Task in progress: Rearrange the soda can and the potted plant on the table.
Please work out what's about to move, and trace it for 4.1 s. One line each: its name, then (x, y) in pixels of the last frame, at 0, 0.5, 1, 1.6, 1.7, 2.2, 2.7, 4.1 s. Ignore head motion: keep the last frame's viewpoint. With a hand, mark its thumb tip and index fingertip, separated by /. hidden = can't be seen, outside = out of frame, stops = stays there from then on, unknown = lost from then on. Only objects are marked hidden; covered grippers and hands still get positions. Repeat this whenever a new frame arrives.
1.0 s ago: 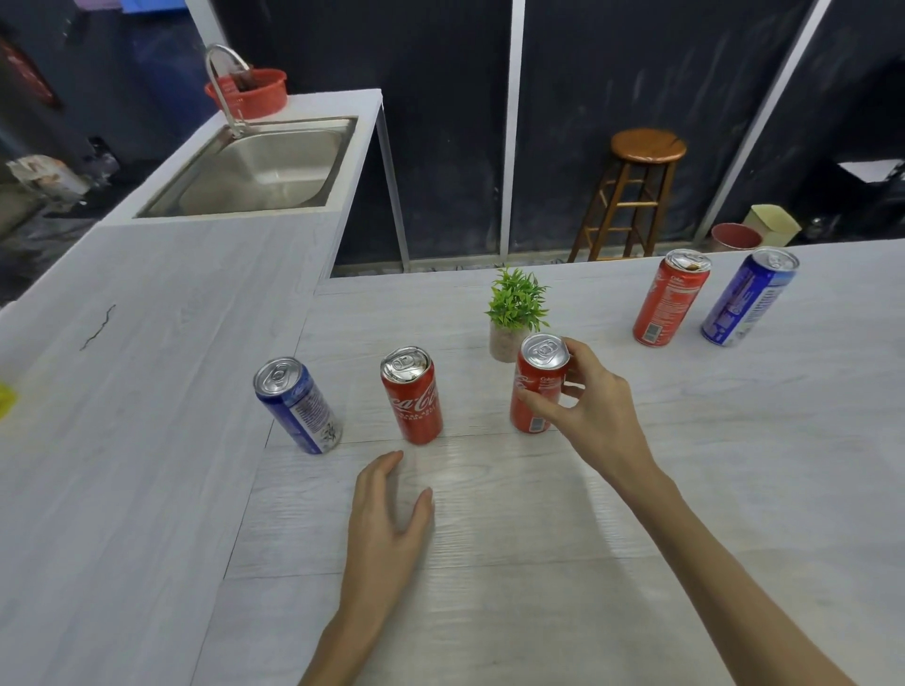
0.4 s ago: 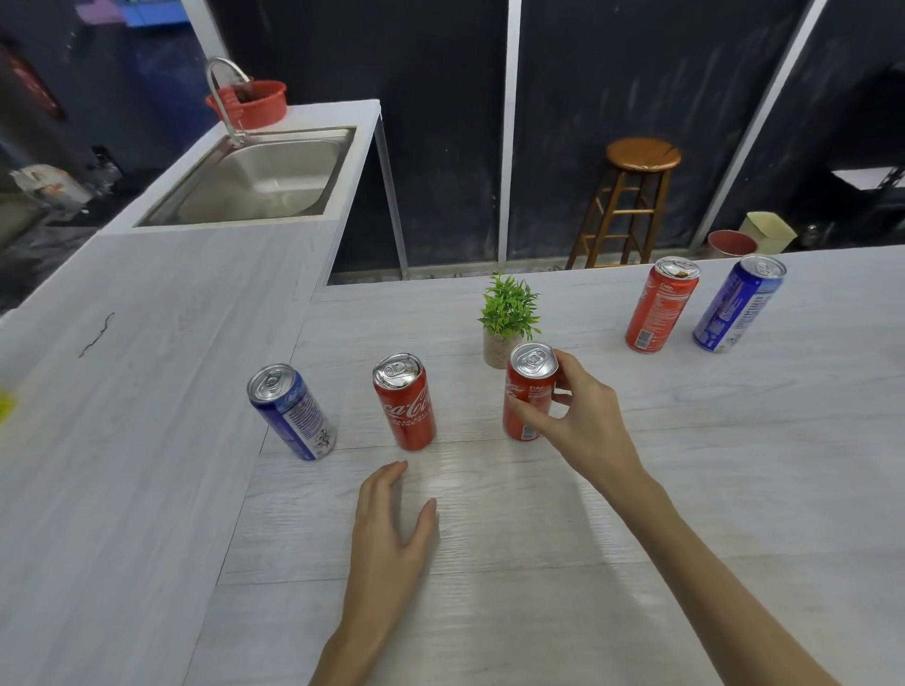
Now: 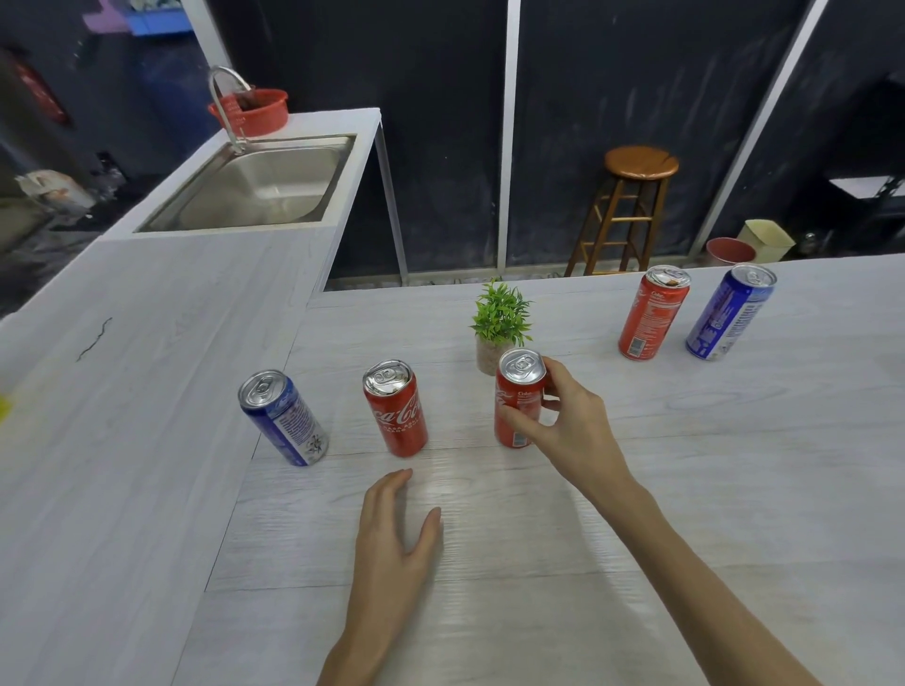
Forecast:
small green potted plant: (499, 327) (499, 327) (499, 327) (499, 327) (499, 327) (499, 326) (495, 324) (561, 448)
left hand: (436, 516)/(415, 472) (460, 509)/(441, 467) (478, 496)/(460, 457) (494, 487)/(462, 450) (498, 485)/(463, 448) (512, 483)/(472, 447) (513, 481)/(472, 447) (471, 537)/(430, 485)
right hand: (502, 411)/(525, 361) (501, 411)/(520, 363) (566, 363)/(552, 347) (519, 365)/(527, 325) (513, 365)/(519, 322) (502, 360)/(500, 325) (498, 362)/(498, 335) (546, 501)/(557, 451)

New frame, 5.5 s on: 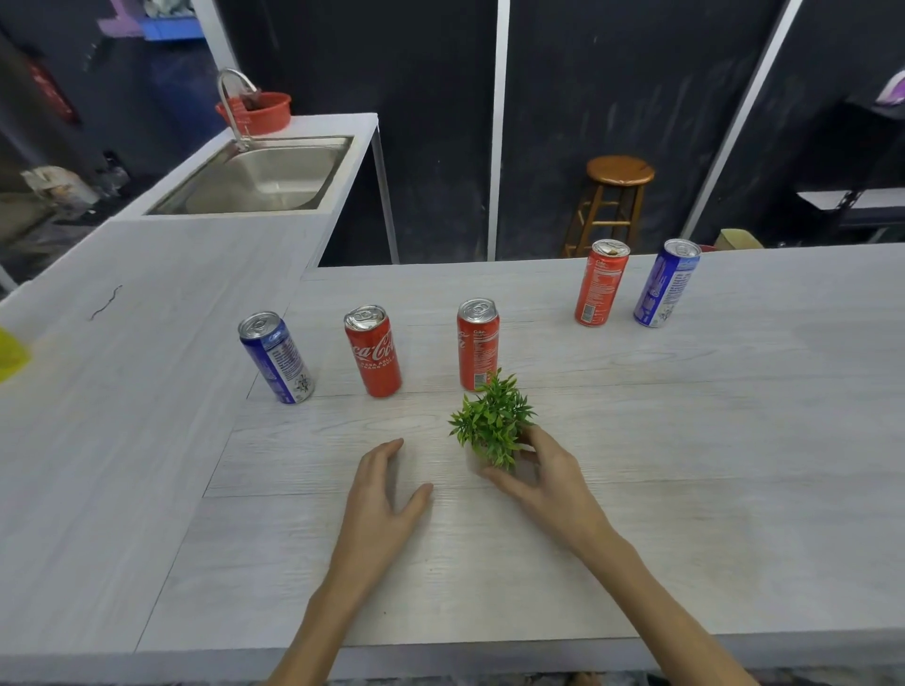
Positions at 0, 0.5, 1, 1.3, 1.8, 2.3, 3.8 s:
red Coca-Cola can with opened top: (601, 283) (601, 283) (601, 283) (601, 283) (601, 281) (597, 295) (578, 340)
blue soda can: (666, 283) (666, 283) (666, 283) (666, 283) (668, 282) (668, 293) (675, 335)
left hand: (428, 486)/(403, 439) (532, 545)/(514, 499) (644, 436)/(611, 396) (641, 365)/(603, 329) (630, 294)/(584, 265) (620, 304)/(588, 282) (605, 360)/(567, 329)
right hand: (484, 467)/(501, 422) (570, 476)/(593, 427) (689, 414)/(703, 374) (683, 360)/(704, 321) (656, 293)/(674, 260) (658, 303)/(671, 275) (665, 352)/(677, 319)

